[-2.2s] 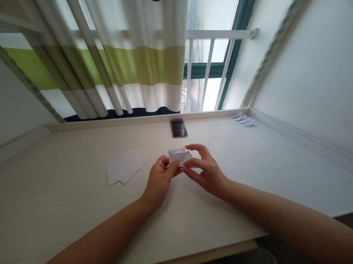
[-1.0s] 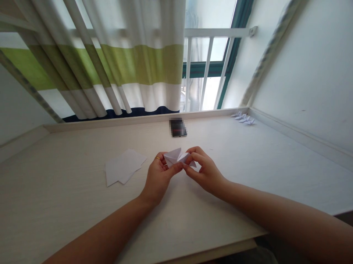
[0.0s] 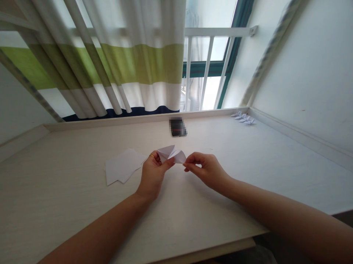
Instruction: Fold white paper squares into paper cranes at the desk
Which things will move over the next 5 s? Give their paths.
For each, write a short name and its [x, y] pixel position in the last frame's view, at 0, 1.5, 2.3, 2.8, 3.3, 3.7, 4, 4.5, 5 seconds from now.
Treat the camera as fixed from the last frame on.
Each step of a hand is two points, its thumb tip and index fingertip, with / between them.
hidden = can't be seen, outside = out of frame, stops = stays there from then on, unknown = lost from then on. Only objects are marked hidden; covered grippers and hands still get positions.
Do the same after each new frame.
partly folded white origami paper: [173, 155] [174, 157] [173, 157] [175, 159] [176, 160] [173, 158] [176, 159] [177, 160] [179, 163]
left hand: [176, 157]/[170, 151] [176, 159]/[168, 153] [180, 163]/[171, 155] [181, 165]/[173, 156] [181, 164]/[172, 155] [179, 163]/[170, 154] [182, 166]/[174, 156] [181, 162]/[175, 156] [180, 162]/[179, 160]
right hand: [186, 164]/[186, 167] [181, 169]/[185, 176] [181, 171]/[182, 178] [182, 177]/[186, 180] [185, 181]/[190, 182] [183, 175]/[183, 179] [181, 177]/[186, 180] [182, 179]/[189, 180] [184, 179]/[188, 182]

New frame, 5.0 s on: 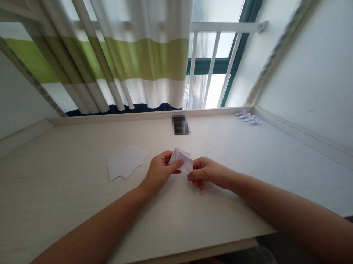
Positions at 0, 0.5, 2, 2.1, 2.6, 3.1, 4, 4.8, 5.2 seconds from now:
partly folded white origami paper: [183, 161] [182, 161] [179, 158] [180, 158] [182, 161] [183, 165] [184, 173] [184, 164] [182, 166]
left hand: [184, 160]/[183, 157] [186, 163]/[185, 164] [179, 153]/[182, 154] [178, 151]/[182, 154] [186, 157]/[185, 158] [180, 151]/[183, 161] [190, 165]/[186, 168] [191, 165]/[187, 163] [188, 164]/[186, 161]
right hand: [188, 177]/[191, 180] [191, 164]/[195, 173] [186, 168]/[182, 158] [185, 168]/[183, 158] [185, 163]/[191, 163] [181, 168]/[187, 170] [186, 168]/[192, 172] [189, 163]/[189, 162] [194, 160]/[189, 158]

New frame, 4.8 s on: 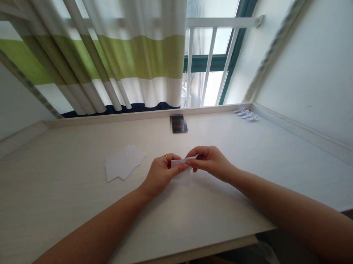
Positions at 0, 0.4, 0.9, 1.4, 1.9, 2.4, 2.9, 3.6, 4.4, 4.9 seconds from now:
partly folded white origami paper: [181, 163] [180, 165] [181, 166] [179, 165] [180, 168] [182, 169] [180, 169] [184, 168] [186, 168] [185, 171]
left hand: [189, 164]/[185, 162] [186, 163]/[184, 160] [187, 165]/[184, 159] [185, 162]/[182, 160] [187, 165]/[184, 162] [187, 166]/[185, 164] [186, 165]/[183, 163] [188, 171]/[184, 156] [180, 168]/[182, 168] [181, 167]/[184, 172]
right hand: [187, 162]/[187, 161] [192, 159]/[187, 157] [193, 156]/[189, 158] [194, 149]/[189, 154] [188, 159]/[190, 165] [189, 154]/[198, 165] [190, 154]/[193, 160] [194, 156]/[199, 159] [194, 160]/[189, 156] [185, 180]/[180, 163]

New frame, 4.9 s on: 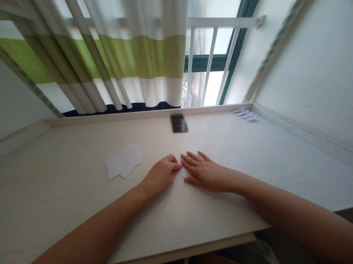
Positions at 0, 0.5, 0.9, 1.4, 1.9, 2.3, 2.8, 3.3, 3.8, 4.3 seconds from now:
left hand: [181, 166]/[184, 171] [180, 167]/[178, 172] [179, 173]/[178, 173] [179, 173]/[178, 176] [182, 167]/[176, 172] [184, 170]/[177, 169] stops
right hand: [185, 179]/[180, 163] [191, 175]/[182, 162] [199, 175]/[189, 163] [197, 159]/[197, 162] [183, 168]/[180, 156] [183, 171]/[179, 157] [187, 171]/[179, 157] [188, 170]/[180, 157] [181, 174]/[175, 155] [191, 173]/[179, 153]

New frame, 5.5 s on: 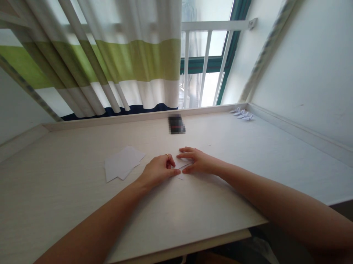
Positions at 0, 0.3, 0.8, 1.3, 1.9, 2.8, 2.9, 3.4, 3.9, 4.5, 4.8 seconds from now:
partly folded white origami paper: [180, 167] [180, 168] [178, 168] [178, 167] [181, 165] [181, 161] stops
left hand: [181, 171]/[174, 167] [177, 171]/[175, 167] [174, 172]/[175, 167] [175, 160]/[173, 163] [180, 165]/[177, 162] [174, 156]/[176, 154] [173, 154]/[174, 153] [176, 159]/[175, 164] [174, 156]/[174, 163] [177, 158]/[174, 159] [176, 160]/[175, 161]
right hand: [183, 172]/[177, 157] [184, 173]/[177, 158] [187, 172]/[177, 159] [187, 172]/[180, 164] [186, 168]/[185, 161] [184, 157]/[189, 161] [184, 156]/[188, 160] [184, 157]/[188, 161] [183, 157]/[187, 161] [184, 156]/[188, 160] [186, 157]/[184, 159]

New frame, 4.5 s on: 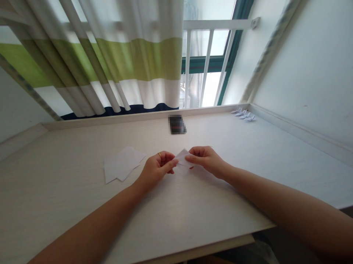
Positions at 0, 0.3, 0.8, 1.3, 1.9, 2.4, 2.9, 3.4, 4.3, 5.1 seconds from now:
partly folded white origami paper: [183, 161] [181, 160] [180, 167] stops
left hand: [178, 159]/[175, 160] [176, 162]/[175, 162] [172, 172]/[178, 175] [176, 168]/[180, 166] [175, 168]/[180, 165] [176, 167]/[180, 165] [176, 167]/[180, 165] [180, 167]/[180, 163] stops
right hand: [185, 157]/[189, 161] [187, 159]/[185, 161] [187, 170]/[184, 171] [187, 173]/[186, 176] [184, 164]/[183, 167] stops

